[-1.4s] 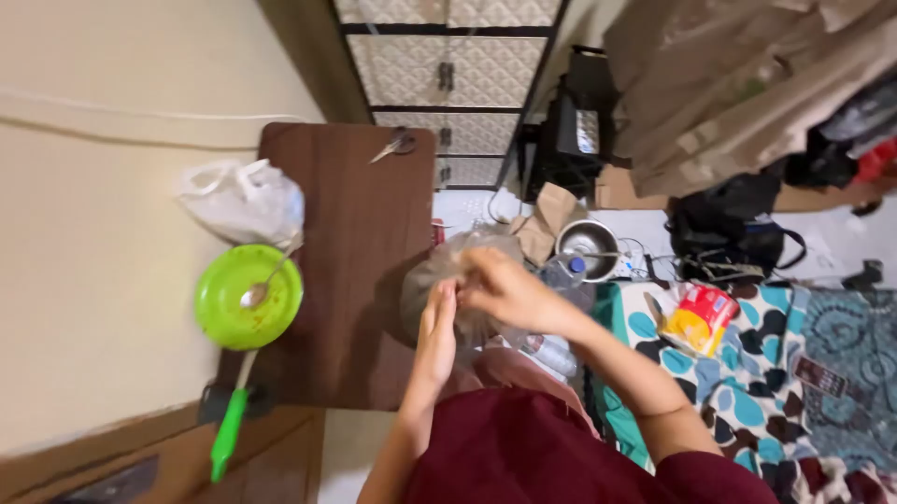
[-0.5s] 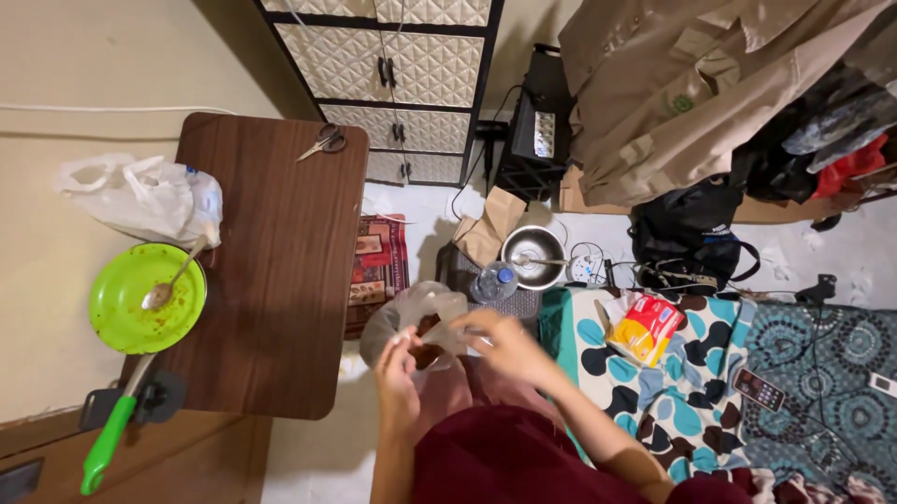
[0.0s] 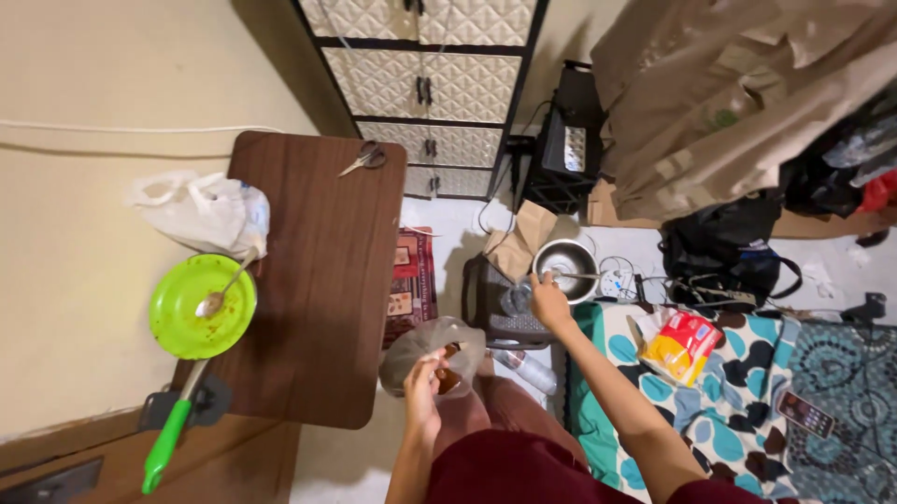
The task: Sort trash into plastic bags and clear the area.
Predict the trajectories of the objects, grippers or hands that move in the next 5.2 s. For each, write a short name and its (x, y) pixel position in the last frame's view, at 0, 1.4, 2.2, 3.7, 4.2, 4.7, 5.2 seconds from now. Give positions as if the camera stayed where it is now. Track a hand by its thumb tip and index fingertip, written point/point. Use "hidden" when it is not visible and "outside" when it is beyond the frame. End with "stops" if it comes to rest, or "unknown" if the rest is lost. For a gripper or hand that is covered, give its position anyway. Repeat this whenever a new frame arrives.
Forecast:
translucent plastic trash bag: (432, 357) (417, 358) (428, 328) (478, 297) (480, 298) (482, 298) (496, 291)
water bottle with blue cap: (521, 297) (288, 188) (299, 204) stops
brown paper wrapper: (520, 241) (520, 241) (520, 241) (507, 251) (503, 258) (513, 248) (581, 271)
left hand: (434, 361)/(442, 351) (441, 357)/(451, 363) (437, 333)/(450, 327) (479, 305)/(489, 300) (483, 299)/(493, 296) (495, 294)/(504, 291) (511, 292)/(517, 282)
right hand: (531, 300)/(533, 273) (270, 167)/(237, 122) (459, 172)/(463, 159) (509, 252)/(510, 233) (504, 283)/(494, 245) (512, 250)/(512, 238) (578, 278)/(595, 264)

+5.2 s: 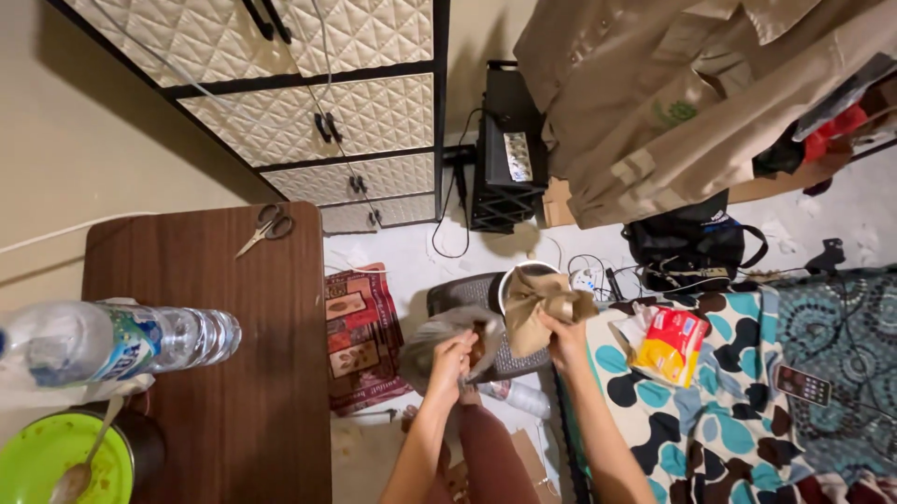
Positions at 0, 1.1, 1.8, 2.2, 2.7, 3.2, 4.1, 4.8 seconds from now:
translucent plastic trash bag: (448, 347) (438, 382) (459, 401) (442, 403) (433, 415) (448, 416) (399, 403) (364, 485)
brown paper wrapper: (541, 308) (465, 364) (468, 390) (459, 403) (448, 419) (462, 415) hidden hidden
steel bowl with spoon: (524, 281) (524, 281) (524, 281) (524, 281) (524, 281) (551, 283) (291, 339) (18, 482)
left hand: (467, 346)/(472, 330) (451, 380)/(457, 359) (431, 414)/(437, 385) (424, 411)/(432, 385) (430, 434)/(434, 407) (436, 428)/(440, 409) (376, 385)/(390, 375) (327, 423)/(347, 407)
right hand: (540, 316)/(555, 294) (444, 404)/(435, 395) (409, 429)/(404, 407) (449, 427)/(435, 394) (573, 324)/(574, 333) (564, 302)/(560, 308) (357, 301)/(359, 305) (80, 444)/(104, 435)

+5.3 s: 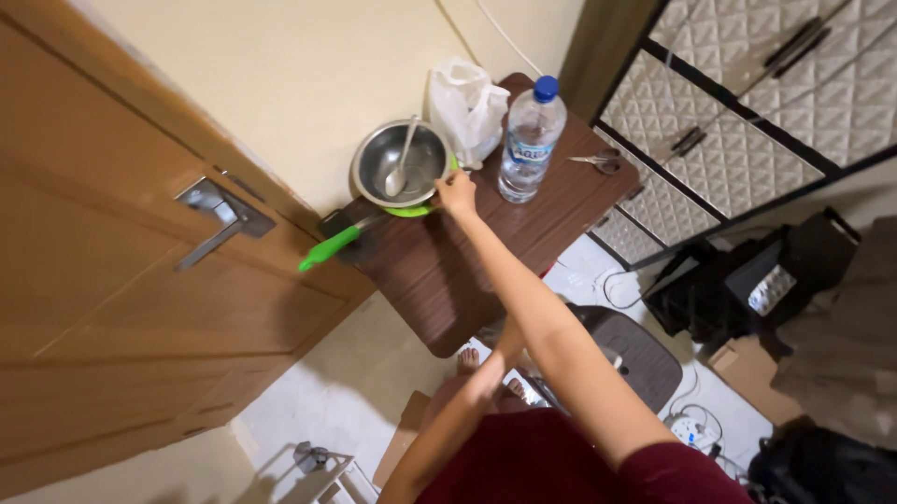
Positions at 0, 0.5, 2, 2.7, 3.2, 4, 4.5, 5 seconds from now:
translucent plastic trash bag: (536, 342) (555, 324) (546, 332) (539, 293) (539, 284) (567, 284) (562, 283) (554, 283)
brown paper wrapper: hidden hidden (545, 331) (540, 292) (541, 279) (563, 284) (556, 282) (549, 279)
small white tissue scrap: hidden hidden hidden (571, 246) (571, 246) (571, 232) (597, 245) hidden
left hand: (549, 289)/(547, 285) (545, 299)/(552, 300) (540, 308)/(541, 309) (520, 263)/(523, 266) (523, 252)/(520, 258) (560, 240)/(561, 238) (583, 238)/(583, 237) (539, 305)/(535, 304)
right hand: (436, 179)/(443, 184) (494, 192)/(488, 192) (583, 343)/(597, 340) (567, 302)/(568, 299) (564, 297)/(564, 294) (566, 296)/(568, 294) (577, 296)/(575, 293) (584, 305)/(579, 299)

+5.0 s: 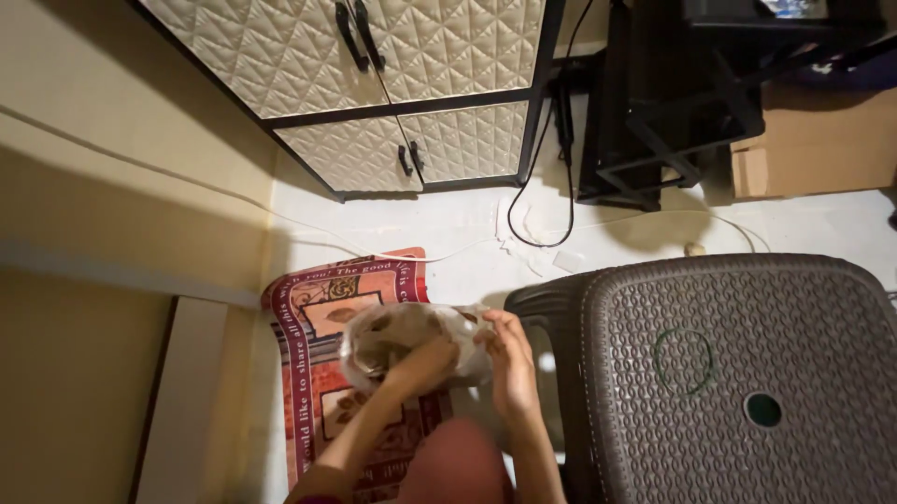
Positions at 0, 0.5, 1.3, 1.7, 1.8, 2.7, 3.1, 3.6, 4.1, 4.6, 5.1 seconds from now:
translucent plastic trash bag: (409, 344) (425, 339) (433, 333) (412, 349) (417, 354) (428, 385) (500, 387) (479, 404) (479, 404) (479, 404) (464, 373)
brown paper wrapper: (399, 340) (413, 344) (405, 350) (402, 352) (406, 357) (423, 399) hidden hidden hidden (432, 415) hidden
brown plastic stool: (750, 399) (750, 399) (750, 399) (750, 399) (750, 399) (750, 399) (750, 399) (750, 399) (739, 378) (720, 269) (714, 241)
thin white paper scrap: (505, 228) (505, 228) (501, 230) (463, 226) (447, 286) hidden hidden hidden hidden hidden hidden
green rubber band: (684, 361) (684, 361) (684, 361) (684, 361) (684, 361) (684, 361) (684, 361) (684, 361) (562, 282) hidden hidden
left hand: (452, 364)/(446, 365) (470, 254)/(463, 256) (510, 237)/(497, 239) (459, 213)/(444, 230) (445, 263)/(422, 263) (461, 309)/(462, 301) (566, 325)/(572, 301) (668, 320)/(652, 282) (559, 255)/(555, 256) (462, 333)/(470, 324) (454, 372)/(453, 378)
right hand: (500, 323)/(483, 317) (493, 324)/(479, 318) (496, 311)/(486, 308) (505, 310)/(494, 307) (509, 310)/(498, 309) (460, 353)/(483, 323) (470, 418)/(490, 374) outside (709, 376)/(744, 381) (692, 253)/(733, 256) (701, 219)/(735, 227)

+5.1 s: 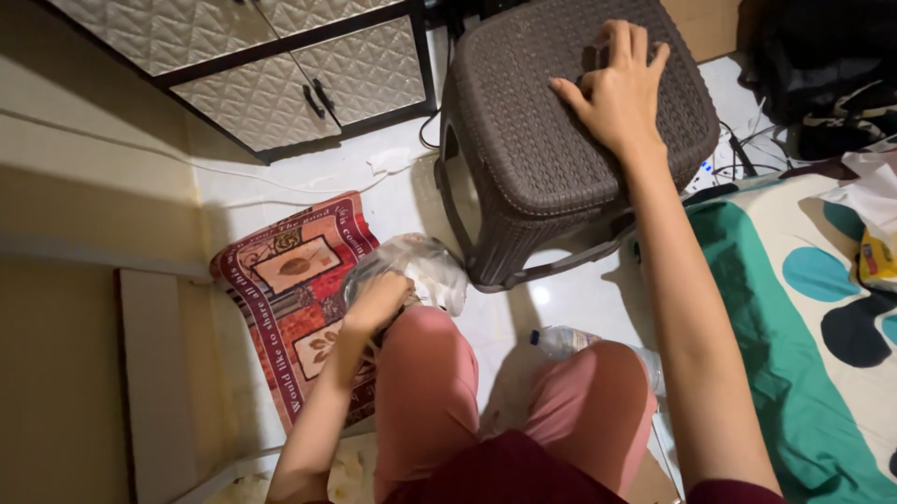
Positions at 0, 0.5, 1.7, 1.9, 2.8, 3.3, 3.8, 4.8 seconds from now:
translucent plastic trash bag: (406, 280) (403, 280) (398, 283) (393, 269) (422, 264) (443, 318) (470, 319) (451, 343)
brown paper wrapper: hidden hidden (394, 303) (385, 288) (407, 306) (425, 321) (448, 322) (448, 345)
empty Aqua bottle with blue cap: (589, 350) (589, 350) (589, 350) (589, 350) (589, 350) (589, 350) (605, 360) (641, 307)
white tissue piece: (388, 161) (388, 161) (389, 158) (386, 155) (407, 214) (438, 300) (452, 289) (451, 309)
left hand: (402, 288)/(403, 295) (409, 293)/(409, 297) (362, 358)/(356, 346) (360, 349)/(350, 328) (351, 292)/(361, 269) (346, 307)/(352, 304) (375, 313)/(375, 313) (403, 316)/(422, 294)
right hand: (561, 93)/(589, 95) (381, 217)/(384, 201) (402, 165)/(402, 153) (404, 156)/(402, 155) (385, 302)/(367, 282) (464, 333)/(433, 298) (580, 384)/(565, 325) (643, 348)/(707, 259)

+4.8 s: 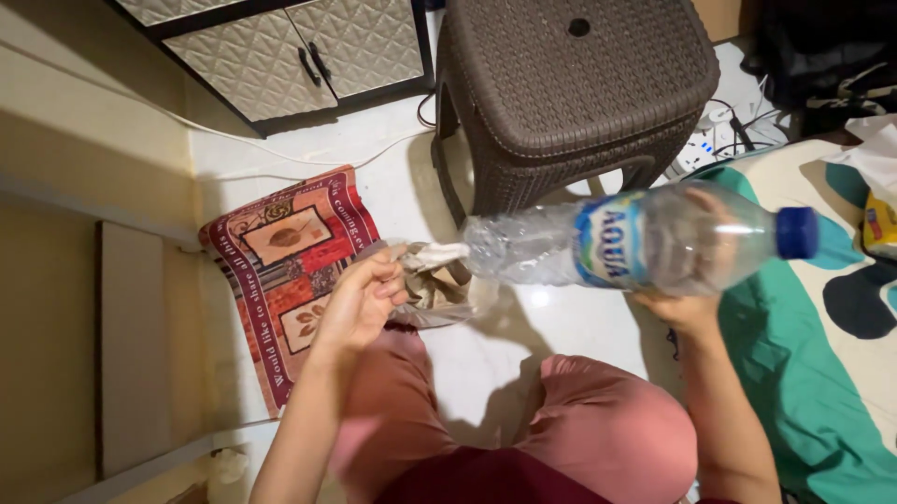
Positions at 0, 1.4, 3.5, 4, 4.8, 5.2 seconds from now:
translucent plastic trash bag: (435, 284) (488, 296) hidden hidden (564, 294) (564, 290)
empty Aqua bottle with blue cap: (631, 241) (447, 262) hidden hidden (515, 261) (519, 267)
small beige crumpled lump: hidden hidden (577, 117) (591, 128) (637, 245) (549, 298)
left hand: (388, 265)/(410, 247) (441, 311)/(405, 243) unknown
right hand: (634, 293)/(701, 199) (510, 270)/(525, 204) (573, 131)/(578, 113) (593, 131)/(604, 123) (650, 259)/(647, 232) (555, 313)/(556, 290)

